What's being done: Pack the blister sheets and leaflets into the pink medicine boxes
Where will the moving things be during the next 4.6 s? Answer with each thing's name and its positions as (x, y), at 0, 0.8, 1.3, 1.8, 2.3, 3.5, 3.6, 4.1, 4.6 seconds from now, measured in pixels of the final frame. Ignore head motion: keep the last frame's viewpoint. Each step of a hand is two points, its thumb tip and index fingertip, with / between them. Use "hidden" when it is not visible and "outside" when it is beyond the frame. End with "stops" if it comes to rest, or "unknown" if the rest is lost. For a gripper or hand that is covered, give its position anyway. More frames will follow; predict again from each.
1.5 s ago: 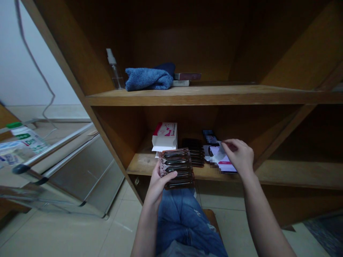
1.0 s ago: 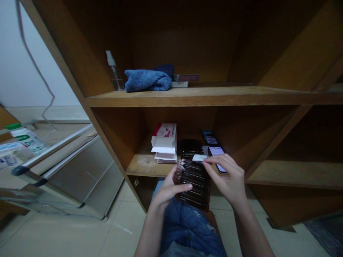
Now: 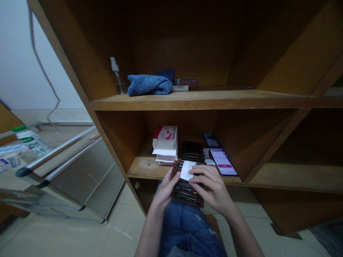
stack of brown blister sheets: (188, 186) (167, 164) (164, 156) (162, 153) (166, 149) (167, 145) (167, 145) (166, 143) (168, 141)
folded white leaflet: (188, 170) (164, 154) (165, 148) (162, 146) hidden hidden hidden hidden hidden
pink and white medicine box: (166, 137) (166, 137) (166, 137) (166, 137) (166, 137) (172, 132) stops
left hand: (180, 171)/(181, 163) (161, 159)/(160, 156) (161, 151)/(161, 150) (158, 148)/(160, 150) (157, 147)/(161, 147) (164, 148)/(162, 147) (163, 147)/(160, 145) (163, 144)/(158, 134) (162, 139)/(157, 131)
right hand: (193, 182)/(191, 184) (183, 148)/(184, 136) (177, 147)/(173, 137) (179, 147)/(171, 138) stops

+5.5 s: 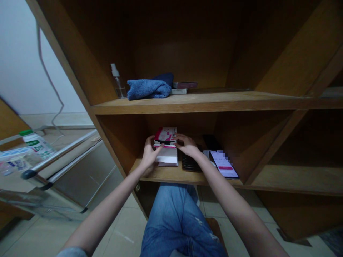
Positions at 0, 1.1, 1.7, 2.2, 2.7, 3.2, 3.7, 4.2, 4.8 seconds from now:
pink and white medicine box: (166, 136) (167, 137) (167, 137) (153, 144) (138, 167) (143, 163) stops
left hand: (162, 144)/(155, 136) (163, 139)/(160, 137) (160, 138)/(160, 136) (148, 148)/(145, 144) (133, 170)/(129, 170) (140, 167)/(138, 165) (156, 170)/(153, 166) (193, 175)/(182, 162) (192, 173)/(182, 162)
right hand: (175, 144)/(172, 140) (175, 142)/(173, 141) (172, 144)/(172, 134) (160, 159)/(160, 144) (144, 188)/(145, 167) (148, 183)/(147, 166) (189, 162)/(186, 158) (202, 159)/(204, 156) (201, 158)/(203, 156)

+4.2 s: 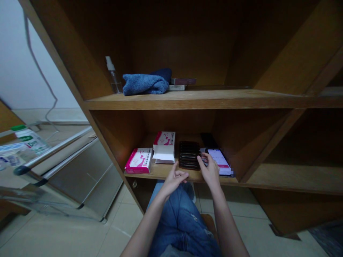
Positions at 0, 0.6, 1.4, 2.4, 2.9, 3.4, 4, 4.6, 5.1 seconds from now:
stack of brown blister sheets: (189, 153) (189, 153) (188, 152) (174, 155) (171, 172) (168, 169) (177, 161) (178, 161) (177, 174)
left hand: (189, 173)/(179, 160) (189, 170)/(179, 159) (188, 169)/(180, 157) (174, 169)/(165, 163) (166, 168)/(162, 162) (170, 171)/(166, 162) (173, 168)/(165, 156) (174, 169)/(167, 159) (176, 177)/(173, 160)
right hand: (199, 157)/(201, 154) (198, 155)/(200, 154) (198, 152)/(200, 152) (187, 169)/(189, 161) (179, 177)/(180, 160) (177, 176)/(179, 160) (181, 166)/(180, 163) (180, 171)/(180, 163) (181, 178)/(182, 159)

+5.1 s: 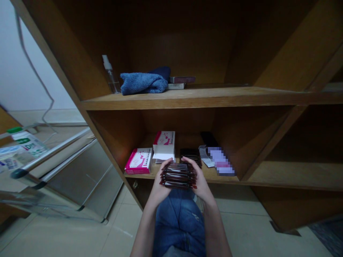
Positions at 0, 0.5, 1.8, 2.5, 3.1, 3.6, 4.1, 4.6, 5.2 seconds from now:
stack of brown blister sheets: (178, 175) (179, 168) (169, 165) (173, 168) (178, 174) (177, 171) (179, 172) (176, 173) (179, 176)
folded white leaflet: hidden hidden (208, 153) (212, 152) (186, 157) (184, 159) (185, 164) (178, 162) (179, 169)
left hand: (177, 177)/(173, 160) (178, 175)/(169, 158) (168, 164)/(164, 159) (171, 167)/(168, 162) (180, 175)/(173, 166) (178, 174)/(171, 165) (178, 176)/(172, 165) (172, 171)/(170, 166) (175, 174)/(172, 167)
right hand: (181, 178)/(183, 159) (179, 176)/(184, 159) (204, 148)/(205, 146) (213, 157)/(217, 153) (189, 161)/(194, 158) (187, 165)/(189, 154) (181, 171)/(191, 149) (178, 170)/(187, 150) (184, 164)/(187, 152)

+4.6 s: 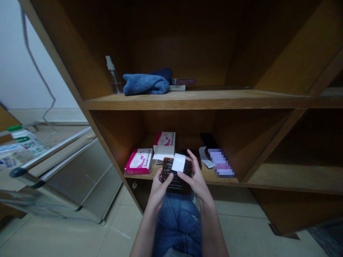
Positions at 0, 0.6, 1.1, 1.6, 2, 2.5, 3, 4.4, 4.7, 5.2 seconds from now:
stack of brown blister sheets: (176, 174) (179, 177) (169, 173) (166, 158) (163, 160) (163, 157) (165, 155) (168, 148) (168, 147) hidden
folded white leaflet: (178, 163) (180, 170) (166, 165) (162, 151) (161, 152) (160, 151) hidden hidden hidden hidden
pink and white medicine box: (165, 143) (165, 143) (165, 143) (165, 143) (165, 143) (165, 143) (168, 140) (170, 138) (170, 138) (168, 140)
left hand: (173, 172)/(170, 167) (175, 174)/(172, 168) (166, 170)/(163, 164) (161, 154)/(162, 153) (160, 154)/(156, 151) (160, 154)/(161, 155) (161, 150)/(163, 149) (166, 147)/(162, 140) (164, 146)/(161, 138) (159, 154)/(157, 151)
right hand: (179, 171)/(188, 150) (184, 165)/(187, 153) (183, 150)/(178, 145) (170, 152)/(166, 143) (175, 151)/(170, 142) (176, 151)/(169, 143) (177, 150)/(169, 144) (173, 150)/(170, 141) (171, 151)/(170, 140) (172, 148)/(169, 141)

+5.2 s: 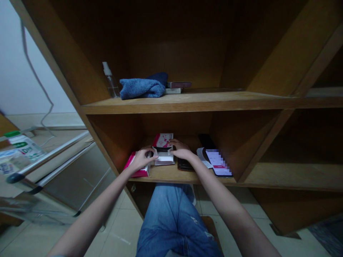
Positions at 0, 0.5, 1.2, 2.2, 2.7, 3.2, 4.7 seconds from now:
pink and white medicine box: (163, 142) (163, 142) (164, 143) (165, 143) (164, 143) (164, 143) (136, 159)
left hand: (157, 156)/(155, 153) (160, 156)/(157, 151) (162, 146)/(157, 137) (160, 144)/(159, 143) (160, 149)/(159, 143) (159, 148)/(159, 143) (128, 163)/(126, 157)
right hand: (170, 150)/(167, 143) (170, 149)/(167, 143) (169, 149)/(167, 145) (169, 146)/(167, 145) (169, 146)/(167, 144) (169, 145)/(167, 145) (143, 173)/(139, 165)

